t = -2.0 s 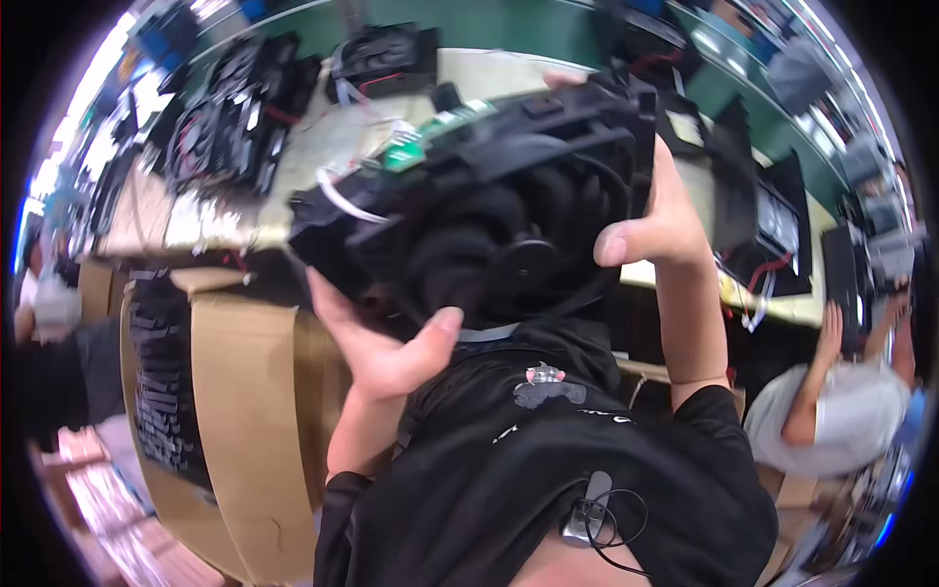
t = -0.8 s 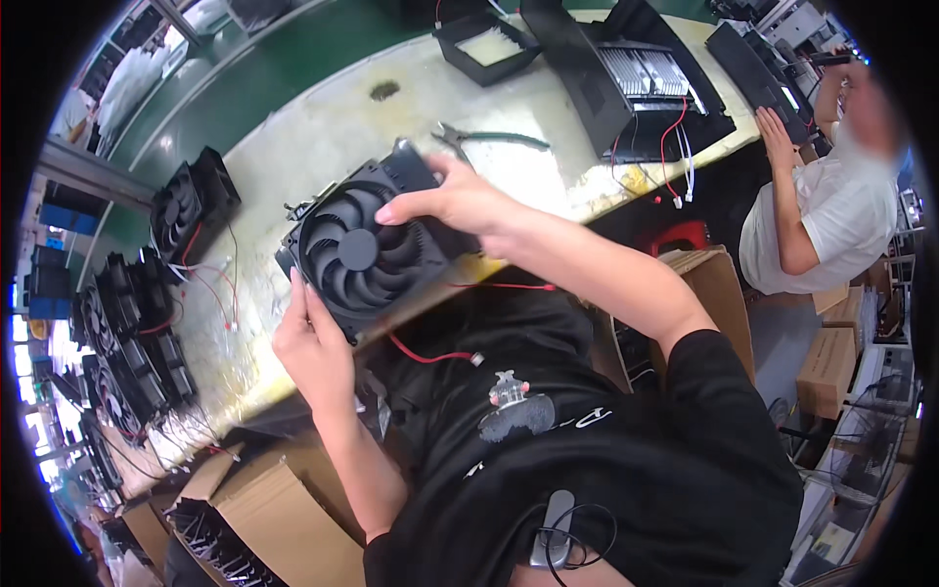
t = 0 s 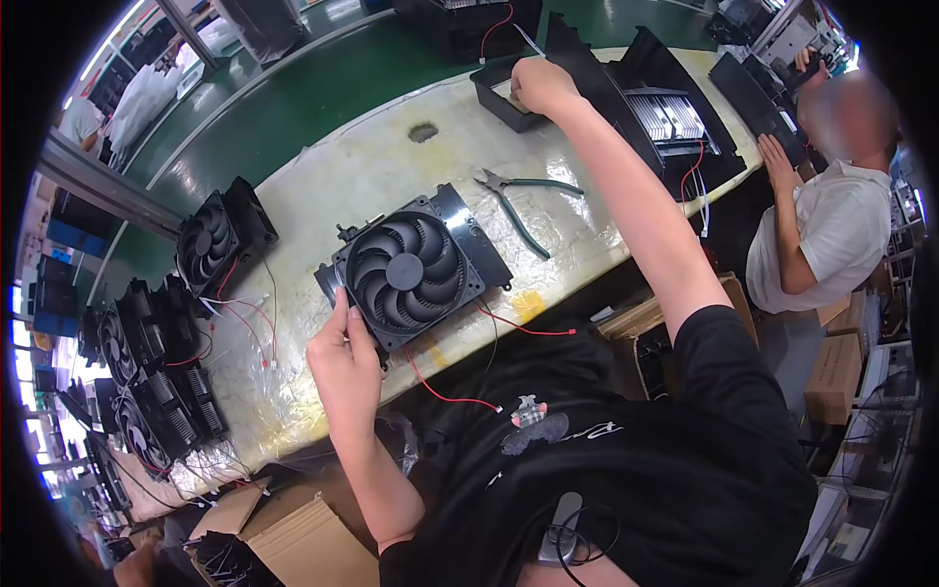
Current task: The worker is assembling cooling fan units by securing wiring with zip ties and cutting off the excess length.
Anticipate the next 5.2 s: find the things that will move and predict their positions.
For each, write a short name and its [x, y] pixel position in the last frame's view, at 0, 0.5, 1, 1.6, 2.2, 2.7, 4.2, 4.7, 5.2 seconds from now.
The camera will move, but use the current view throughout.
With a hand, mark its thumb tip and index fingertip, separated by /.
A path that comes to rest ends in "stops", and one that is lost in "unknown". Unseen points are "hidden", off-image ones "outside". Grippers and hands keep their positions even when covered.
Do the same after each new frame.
black cooling fan unit with heatsink: [411, 270] [413, 268] [414, 268] [413, 270] [411, 283] [411, 282] [403, 292] [414, 299] [415, 309]
white zip tie: hidden [506, 82] [450, 87] [350, 280] [334, 281] [336, 281] [346, 302] [351, 305] [356, 309]
left hand: [355, 312]/[347, 291] [353, 311]/[345, 288] [352, 327]/[347, 300] [352, 341]/[345, 319] [356, 340]/[352, 319] [356, 338]/[352, 317] [369, 347]/[374, 327] [359, 340]/[341, 330] [346, 329]/[351, 313]
right hand: [522, 94]/[518, 92] [516, 88]/[514, 84] [471, 71]/[463, 67] [321, 231]/[328, 228] [308, 255]/[315, 253] [311, 256]/[318, 254] [344, 280]/[340, 267] [351, 295]/[352, 286] [360, 295]/[361, 287]

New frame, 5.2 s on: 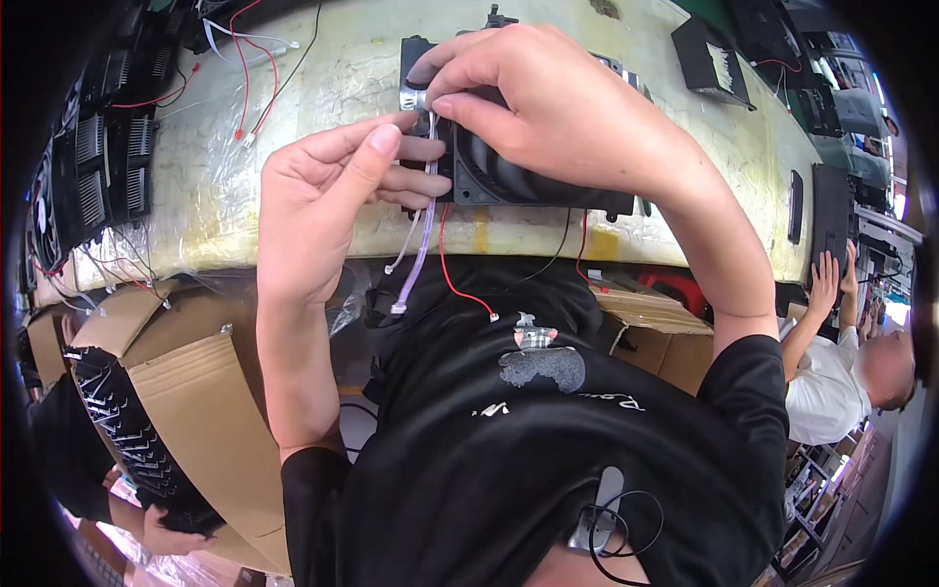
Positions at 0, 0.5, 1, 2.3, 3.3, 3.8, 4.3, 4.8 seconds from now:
black cooling fan unit with heatsink: [514, 169] [490, 171] [461, 185] [508, 157] [525, 142] [526, 149] [488, 146] [519, 189]
white zip tie: [430, 117] [436, 134] hidden [433, 112] [437, 119] [437, 103] [445, 102] [423, 124]
left hand: [403, 135]/[415, 119] [432, 158]/[426, 128] [433, 160]/[423, 125] [428, 139]/[422, 96] [440, 132]/[433, 83] [439, 120]/[424, 94] [430, 134]/[429, 119] [422, 141]/[422, 120]
right hand: [453, 104]/[453, 95] [464, 119]/[467, 114] [464, 139]/[462, 122] [460, 100]/[432, 74] [455, 97]/[375, 38] [454, 78]/[399, 23] [461, 94]/[455, 57] [456, 122]/[463, 111]

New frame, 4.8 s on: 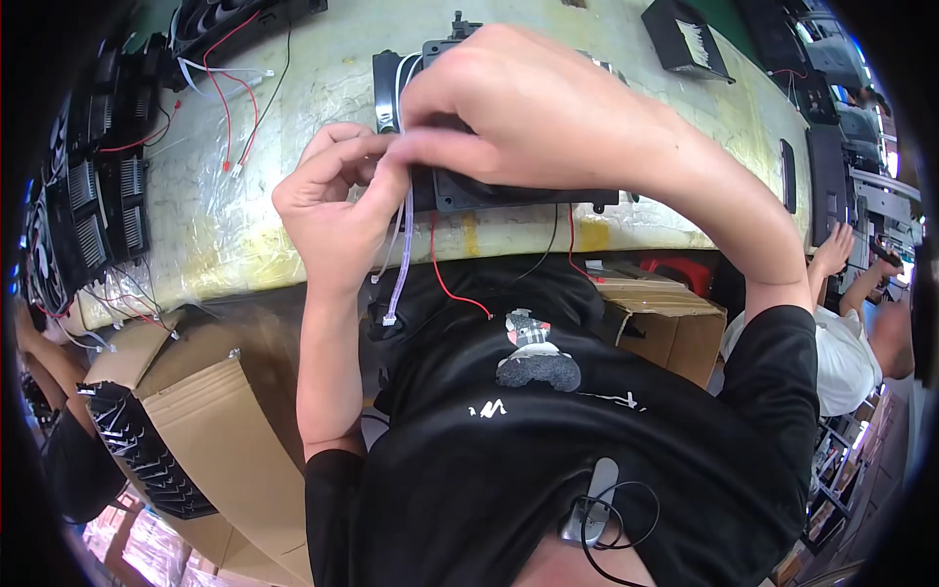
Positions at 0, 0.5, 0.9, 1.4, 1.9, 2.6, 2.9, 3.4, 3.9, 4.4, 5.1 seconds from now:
black cooling fan unit with heatsink: [499, 191] [503, 187] [539, 84] [509, 117] stops
green-handled cutting pliers: [654, 120] [654, 120] [654, 120] [654, 120] [681, 129] [436, 148] [452, 152] [645, 102] [610, 96] stops
black plastic housing panel: hidden hidden hidden hidden hidden hidden hidden hidden [642, 346] [582, 315] [665, 371]
white zip tie: [396, 139] [397, 147] [397, 152] [377, 148] [385, 145] [388, 144] [393, 136] hidden hidden hidden hidden
left hand: [398, 155]/[396, 135] [390, 158]/[389, 140] [395, 156]/[397, 138] [382, 157]/[377, 143] [367, 150]/[362, 137] [369, 140]/[365, 131] [382, 142]/[377, 135] [297, 306]/[298, 307] [405, 218]/[403, 211] [276, 261]/[276, 261] [618, 415]/[642, 384]
right hand: [426, 134]/[433, 121] [416, 137]/[435, 131] [413, 155]/[426, 149] [638, 118]/[677, 75] [686, 191]/[665, 131] [574, 137]/[486, 63] [573, 145]/[485, 99] [641, 116]/[653, 96] [667, 329]/[670, 324] [580, 300]/[569, 308] [637, 398]/[619, 398]

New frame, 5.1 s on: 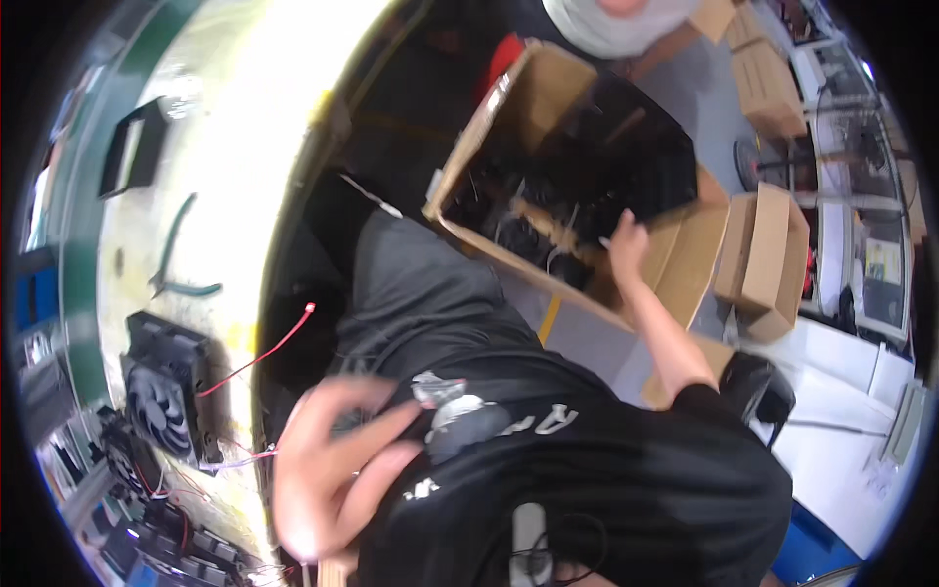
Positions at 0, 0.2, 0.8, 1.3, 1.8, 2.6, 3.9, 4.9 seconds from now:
black cooling fan unit with heatsink: [169, 393] [169, 393] [169, 393] [169, 413] [304, 120] [194, 487] [205, 398] [186, 446]
black plastic housing panel: [616, 154] [676, 122] [133, 554] outside [135, 512] [154, 447] [171, 456] [128, 476]
left hand: [410, 463]/[404, 404] [577, 335]/[571, 153] outside/[142, 569] outside [163, 538]/[160, 506] [183, 493]/[187, 464] [204, 510]/[193, 467] [224, 491]/[212, 438]
right hand: [625, 210]/[616, 228] [693, 206]/[675, 221] [270, 32]/[248, 42] [199, 389]/[150, 424] [478, 183]/[383, 22] [185, 439]/[191, 439] [235, 377]/[229, 350] [138, 277]/[166, 290]

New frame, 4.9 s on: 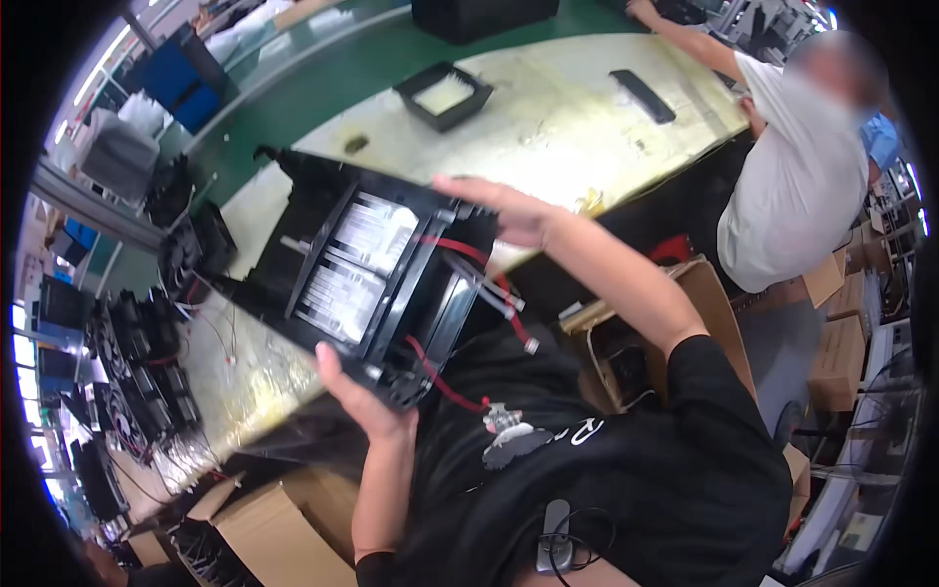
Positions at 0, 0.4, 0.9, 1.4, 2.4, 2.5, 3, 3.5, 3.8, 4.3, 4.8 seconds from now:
black cooling fan unit with heatsink: [374, 279] [277, 48] [297, 59] [290, 59] [290, 59] [290, 59] hidden hidden hidden hidden hidden
black plastic housing panel: [308, 235] outside [293, 32] [276, 44] [276, 44] [276, 44] hidden hidden hidden hidden hidden
second black cooling fan unit: [172, 188] [172, 188] [172, 188] [142, 219] [297, 188] [346, 232] [443, 282] [423, 302] [351, 294] [354, 312] [357, 309]
left hand: [310, 345]/[331, 308] [191, 109]/[225, 84] [278, 66]/[277, 77] [174, 185]/[180, 186] [257, 289]/[237, 233] [327, 336]/[283, 260] [426, 422]/[314, 264] [340, 376]/[324, 351] [283, 330]/[273, 314] [289, 341]/[273, 315] [288, 341]/[281, 322]
right hand: [437, 168]/[416, 195] outside/[313, 27] [361, 22]/[352, 35] [333, 23]/[335, 22] [234, 164]/[213, 92] [300, 212]/[265, 119] [397, 327]/[337, 178] [407, 279]/[369, 204] [332, 249]/[343, 229] [447, 86]/[450, 83] [450, 82]/[451, 79]

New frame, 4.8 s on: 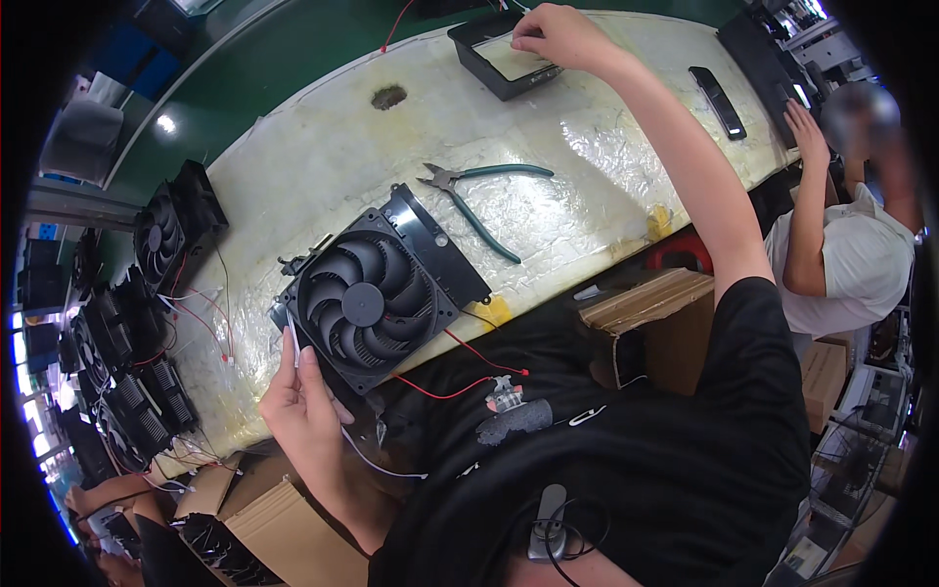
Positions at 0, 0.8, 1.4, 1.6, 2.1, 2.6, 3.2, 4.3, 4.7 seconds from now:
second black cooling fan unit: [377, 293] [378, 331] [320, 317] [351, 320] [370, 314] hidden hidden [370, 357] [357, 359]
second white zip tie: [519, 9] [318, 365] [272, 373] [265, 313] [295, 319] [300, 322] [302, 318] [319, 358] [317, 354]
left hand: [308, 354]/[296, 326] [323, 360]/[335, 346] [282, 370]/[301, 353] [307, 365]/[300, 327] [319, 368]/[313, 339] unknown
right hand: [521, 46]/[521, 41] [278, 351]/[293, 349] [312, 377]/[286, 373] [266, 301]/[243, 284] [261, 293]/[257, 286] [267, 299]/[261, 291] [267, 293]/[263, 286] [312, 349]/[320, 334] [323, 350]/[294, 340]

